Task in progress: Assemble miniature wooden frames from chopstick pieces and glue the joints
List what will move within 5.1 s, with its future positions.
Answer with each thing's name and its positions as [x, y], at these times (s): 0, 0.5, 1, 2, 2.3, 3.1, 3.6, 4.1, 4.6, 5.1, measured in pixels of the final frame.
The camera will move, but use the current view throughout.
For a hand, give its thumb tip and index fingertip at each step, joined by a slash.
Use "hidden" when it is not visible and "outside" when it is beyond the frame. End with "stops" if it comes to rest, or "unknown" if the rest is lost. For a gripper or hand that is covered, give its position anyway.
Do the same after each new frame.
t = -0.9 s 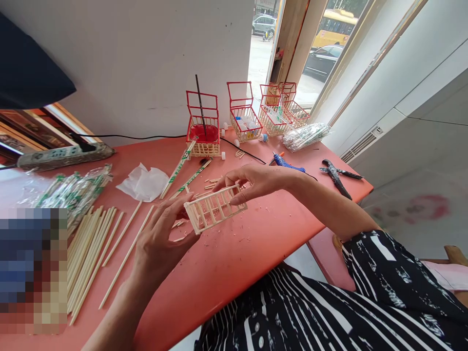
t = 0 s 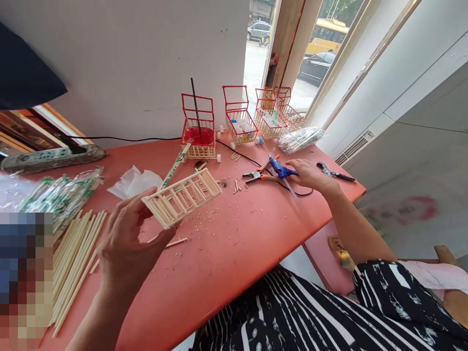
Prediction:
unpainted wooden chopstick frame: [183, 198] [183, 193] [175, 189] stops
blue hot glue gun: [280, 170] [282, 165] [251, 178] [240, 182] [240, 181] [239, 182] [234, 193] [235, 192] [240, 182] [231, 201]
left hand: [177, 213]/[162, 187] [172, 212]/[155, 187] [163, 209]/[143, 185] [162, 211]/[138, 185] [162, 210]/[137, 184] [161, 210]/[135, 182] [160, 211]/[138, 184] [162, 210]/[139, 183] [161, 210]/[139, 184] [164, 209]/[143, 185]
right hand: [290, 175]/[283, 166] [285, 171]/[282, 164] [253, 193]/[246, 196] [240, 195]/[245, 202] [240, 193]/[248, 202] [240, 194]/[250, 203] [235, 205]/[245, 212] [235, 204]/[245, 211] [240, 195]/[251, 204] [230, 214]/[240, 219]

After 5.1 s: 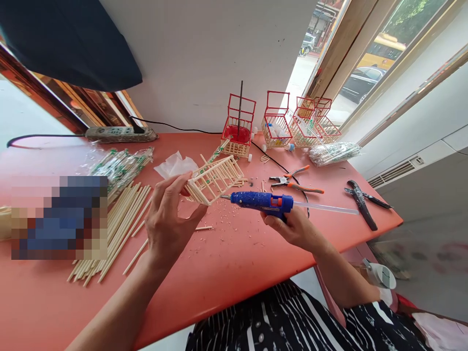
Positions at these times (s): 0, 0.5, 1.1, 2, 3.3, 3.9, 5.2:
unpainted wooden chopstick frame: [215, 180] [215, 180] [222, 184] [221, 185] [223, 185] stops
blue hot glue gun: [265, 203] [268, 198] [278, 178] [268, 183] [275, 183] [277, 180] [283, 178]
left hand: [202, 197]/[195, 172] [202, 197]/[193, 171] [209, 202]/[202, 179] stops
right hand: [262, 216]/[266, 222] [265, 210]/[271, 218] [275, 192]/[271, 200] [264, 196]/[266, 202] [269, 195]/[274, 202] [270, 193]/[276, 201] [276, 189]/[280, 198]

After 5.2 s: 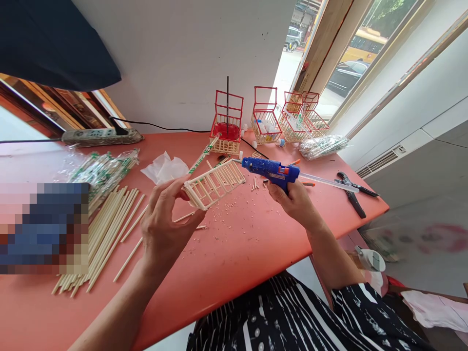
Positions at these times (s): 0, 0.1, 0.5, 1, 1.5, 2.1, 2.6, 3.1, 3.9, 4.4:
unpainted wooden chopstick frame: [214, 184] [214, 184] [214, 184] [210, 180] [207, 178] [230, 187] [242, 181] [247, 175] [239, 168] [204, 151]
blue hot glue gun: [273, 173] [273, 171] [269, 175] [280, 165] [273, 149] [270, 156] [276, 155] [283, 152] [288, 149] [305, 158]
left hand: [199, 200]/[192, 178] [199, 200]/[192, 178] [199, 201]/[192, 176] [198, 199]/[188, 177] [204, 209]/[222, 203] [220, 212]/[243, 213] [234, 206]/[257, 209] [225, 202]/[211, 175] [236, 193]/[223, 184] [210, 193]/[184, 172]
right hand: [266, 184]/[271, 192] [267, 183]/[270, 191] [264, 186]/[269, 195] [270, 181]/[262, 181] [261, 168]/[261, 169] [252, 172]/[258, 168] [259, 170]/[265, 165] [265, 166]/[270, 162] [266, 162]/[271, 159] [299, 172]/[285, 178]

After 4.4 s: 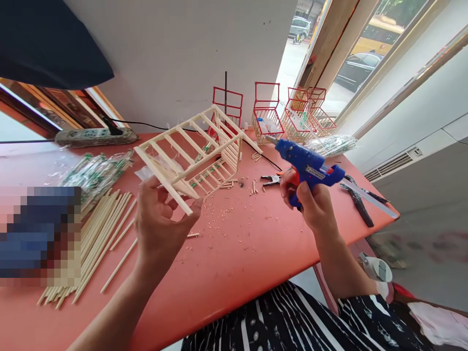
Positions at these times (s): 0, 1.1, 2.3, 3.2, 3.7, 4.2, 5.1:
unpainted wooden chopstick frame: [196, 156] [193, 159] [189, 156] [188, 155] [188, 156] [186, 154] [191, 155]
blue hot glue gun: [307, 166] [259, 185] [256, 189] [254, 190] [250, 195] [264, 183] [261, 187]
left hand: [202, 201]/[173, 180] [202, 202]/[166, 187] [202, 202]/[167, 186] [199, 204]/[166, 184] [199, 203]/[169, 183] [196, 203]/[165, 186] [201, 205]/[167, 187]
right hand: [300, 183]/[284, 187] [254, 198]/[260, 206] [252, 201]/[260, 209] [251, 203]/[259, 209] [248, 208]/[255, 211] [256, 196]/[264, 205] [254, 198]/[261, 201]

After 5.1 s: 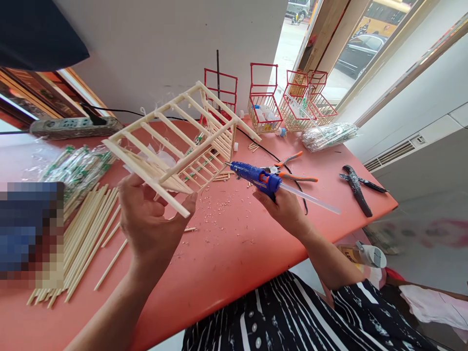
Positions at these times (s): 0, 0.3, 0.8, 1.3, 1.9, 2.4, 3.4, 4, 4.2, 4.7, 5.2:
unpainted wooden chopstick frame: [181, 144] [186, 143] [182, 141] [178, 139] [177, 139] [176, 149] [214, 169] [191, 155] [193, 153] [192, 153] [201, 154]
blue hot glue gun: [258, 178] [269, 174] [276, 178] [268, 177] [281, 174] [294, 172] [307, 155] [297, 156] [297, 162] [300, 169] [300, 169]
left hand: [194, 199]/[156, 180] [198, 198]/[165, 176] [197, 197]/[167, 176] [192, 192]/[166, 176] [191, 191]/[164, 176] [172, 181]/[168, 181] [202, 213]/[192, 187] [186, 191]/[189, 175] [183, 187]/[188, 178] [174, 182]/[178, 177] [188, 184]/[198, 172]
right hand: [251, 190]/[259, 193] [261, 187]/[262, 196] [276, 191]/[270, 201] [262, 190]/[264, 197] unknown

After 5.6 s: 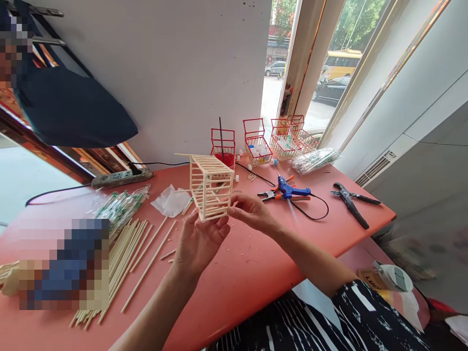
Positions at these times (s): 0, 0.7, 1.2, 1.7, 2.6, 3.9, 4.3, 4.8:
unpainted wooden chopstick frame: [211, 186] [212, 191] [211, 191] [209, 196] [212, 204] [222, 210] stops
left hand: [205, 207]/[212, 201] [214, 212]/[221, 202] [217, 231]/[235, 230] [169, 194]/[152, 182] [202, 204]/[192, 189] [224, 212]/[211, 213] stops
right hand: [226, 213]/[225, 212] [230, 214]/[227, 209] [234, 214]/[232, 207] [228, 216]/[230, 209] [227, 218]/[227, 212] [230, 205]/[232, 213] stops

